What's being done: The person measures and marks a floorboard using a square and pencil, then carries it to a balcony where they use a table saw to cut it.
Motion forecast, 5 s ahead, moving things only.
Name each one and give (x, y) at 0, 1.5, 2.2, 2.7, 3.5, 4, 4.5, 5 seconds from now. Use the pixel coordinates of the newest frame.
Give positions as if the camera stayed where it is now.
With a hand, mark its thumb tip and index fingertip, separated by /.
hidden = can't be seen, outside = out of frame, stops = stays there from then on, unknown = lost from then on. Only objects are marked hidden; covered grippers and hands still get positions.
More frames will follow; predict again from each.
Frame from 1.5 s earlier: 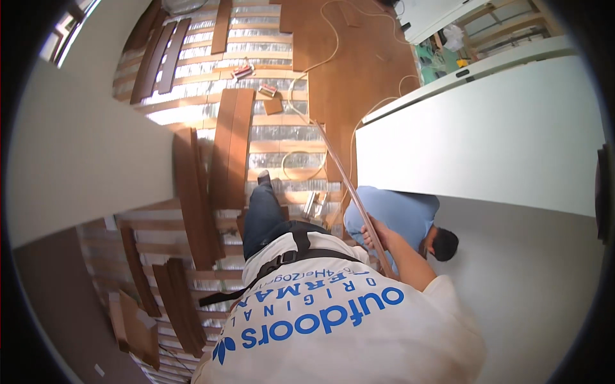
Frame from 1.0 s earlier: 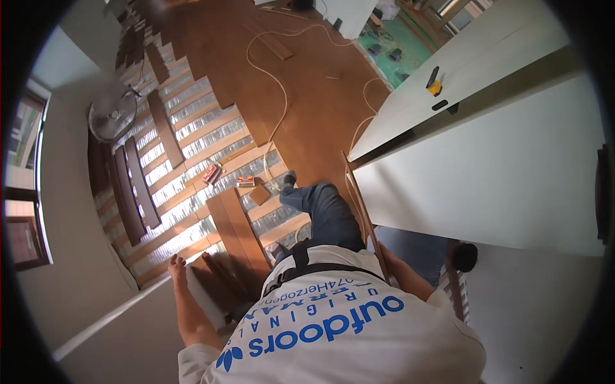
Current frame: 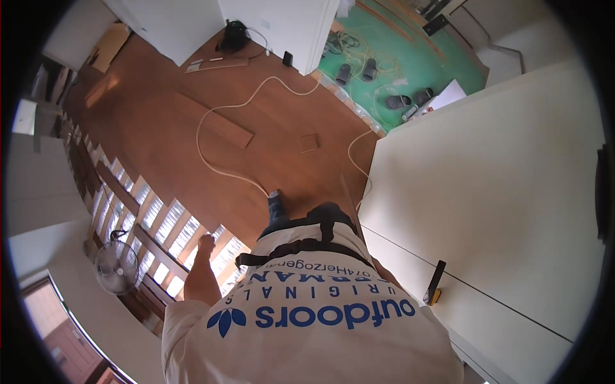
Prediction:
long brown wooden floorboard: (352, 209) (396, 68) (399, 66) (407, 91) (427, 95) (432, 88) (432, 85) (453, 73)
left hand: (214, 239)/(214, 238) outside outside outside (346, 9)/(347, 11) (343, 11)/(341, 14) (374, 10)/(374, 12) (387, 5)/(386, 6)
right hand: (371, 244)/(368, 260) (404, 86)/(394, 93) (405, 76)/(393, 84) (409, 101)/(393, 105) (426, 101)/(421, 96) (430, 91)/(424, 88) (430, 88)/(422, 81) (452, 74)/(446, 67)

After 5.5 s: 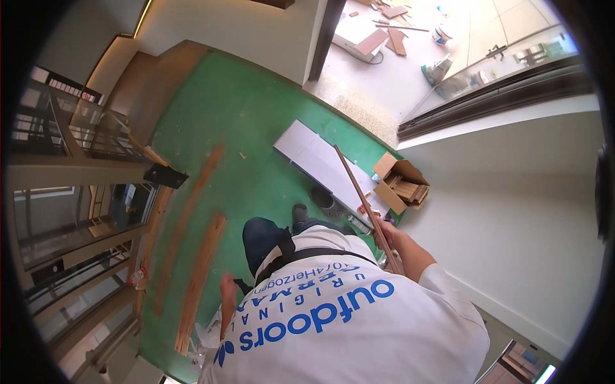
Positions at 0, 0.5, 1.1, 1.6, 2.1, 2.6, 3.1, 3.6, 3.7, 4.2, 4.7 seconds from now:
long brown wooden floorboard: (365, 204) (388, 146) (452, 42) outside outside outside outside outside outside stops
left hand: (233, 274)/(234, 271) (199, 164)/(198, 166) (414, 41)/(410, 44) outside/(429, 3) outside outside outside outside outside stops
right hand: (375, 215)/(375, 232) (389, 171)/(380, 184) (461, 45)/(452, 54) outside (419, 9)/(417, 11) (423, 5)/(427, 12) outside outside outside outside outside

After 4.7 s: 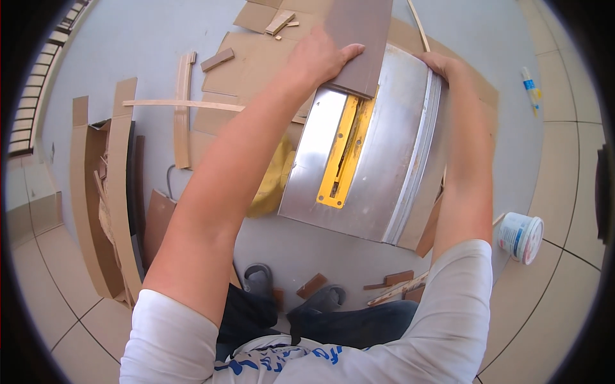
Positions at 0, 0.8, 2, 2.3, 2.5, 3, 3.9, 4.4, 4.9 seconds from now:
long brown wooden floorboard: (358, 29) (367, 73) (365, 81) (364, 85) (363, 87) (363, 89) (360, 95) stops
left hand: (360, 48)/(320, 47) (376, 51)/(346, 43) (373, 55)/(337, 50) (371, 56)/(341, 50) (373, 57)/(340, 49) (371, 58)/(333, 46) (367, 64)/(333, 52) (364, 70)/(326, 56) (362, 71)/(320, 59)
right hand: (407, 55)/(415, 66) (434, 176)/(441, 184) (437, 175)/(442, 182) (435, 174)/(442, 182) (436, 174)/(444, 179) (438, 174)/(443, 179) (438, 174)/(447, 176) stops

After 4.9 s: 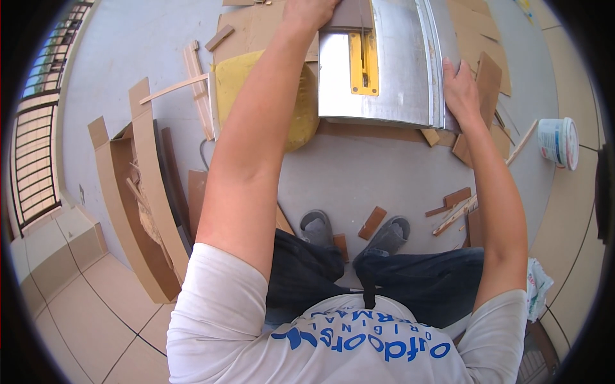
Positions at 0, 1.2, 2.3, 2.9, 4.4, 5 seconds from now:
long brown wooden floorboard: (352, 12) (349, 16) (340, 12) (339, 16) (336, 29) (340, 27)
left hand: outside (344, 6)/(305, 10) (349, 25)/(306, 25) (349, 39)/(307, 38) (347, 80)/(309, 74) (347, 95)/(311, 85)
right hand: (447, 59)/(459, 65) (446, 58)/(459, 63) (446, 58)/(460, 63) (446, 57)/(458, 66) (446, 56)/(457, 61) (457, 69)/(466, 66)

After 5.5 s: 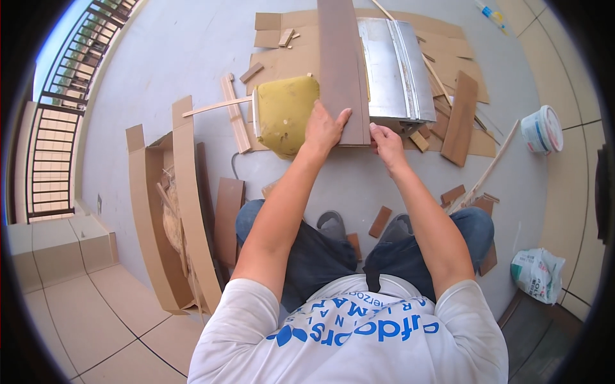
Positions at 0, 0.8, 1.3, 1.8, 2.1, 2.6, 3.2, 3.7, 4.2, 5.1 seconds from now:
long brown wooden floorboard: (342, 60) (346, 65) (343, 70) (343, 80) (342, 85) (344, 91) (345, 88) (345, 66) stops
left hand: (350, 110)/(326, 105) (351, 123)/(325, 118) (345, 83)/(322, 78) (346, 94)/(323, 89) (347, 102)/(322, 95) (345, 99)/(324, 93) (343, 70)/(328, 72) (344, 46)/(328, 52) (346, 46)/(330, 50) (344, 61)/(330, 62)
right hand: (370, 125)/(367, 131) (364, 139)/(363, 148) (361, 144)/(361, 154) (362, 158)/(361, 165) (362, 167)/(360, 174) (364, 179)/(364, 188) (395, 109)/(385, 122) (390, 77)/(384, 85) (367, 105)/(363, 111) (369, 127)/(367, 132)

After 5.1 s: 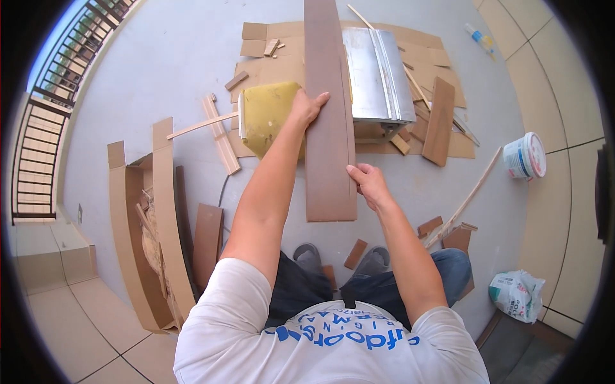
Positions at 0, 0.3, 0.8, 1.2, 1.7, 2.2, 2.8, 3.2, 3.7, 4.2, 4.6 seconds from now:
long brown wooden floorboard: (329, 101) (334, 110) (333, 114) (332, 114) (331, 124) (333, 130) (332, 138) (329, 140) (330, 144) (332, 155) (335, 166)
left hand: (328, 94)/(313, 93) (331, 102)/(314, 103) (333, 107)/(317, 105) (331, 98)/(317, 98) (330, 111)/(314, 109) (336, 111)/(318, 109) (332, 111)/(313, 108) (327, 108)/(307, 104) (328, 104)/(309, 104) (333, 113)/(314, 112) (334, 122)/(314, 119)
right hand: (348, 167)/(346, 170) (351, 176)/(348, 180) (351, 184)/(348, 188) (351, 188)/(349, 190) (350, 203)/(347, 204) (351, 214)/(349, 212) (350, 226)/(346, 225) (348, 232)/(345, 230) (349, 242)/(346, 240) (351, 250)/(349, 247) (353, 259)/(350, 256)

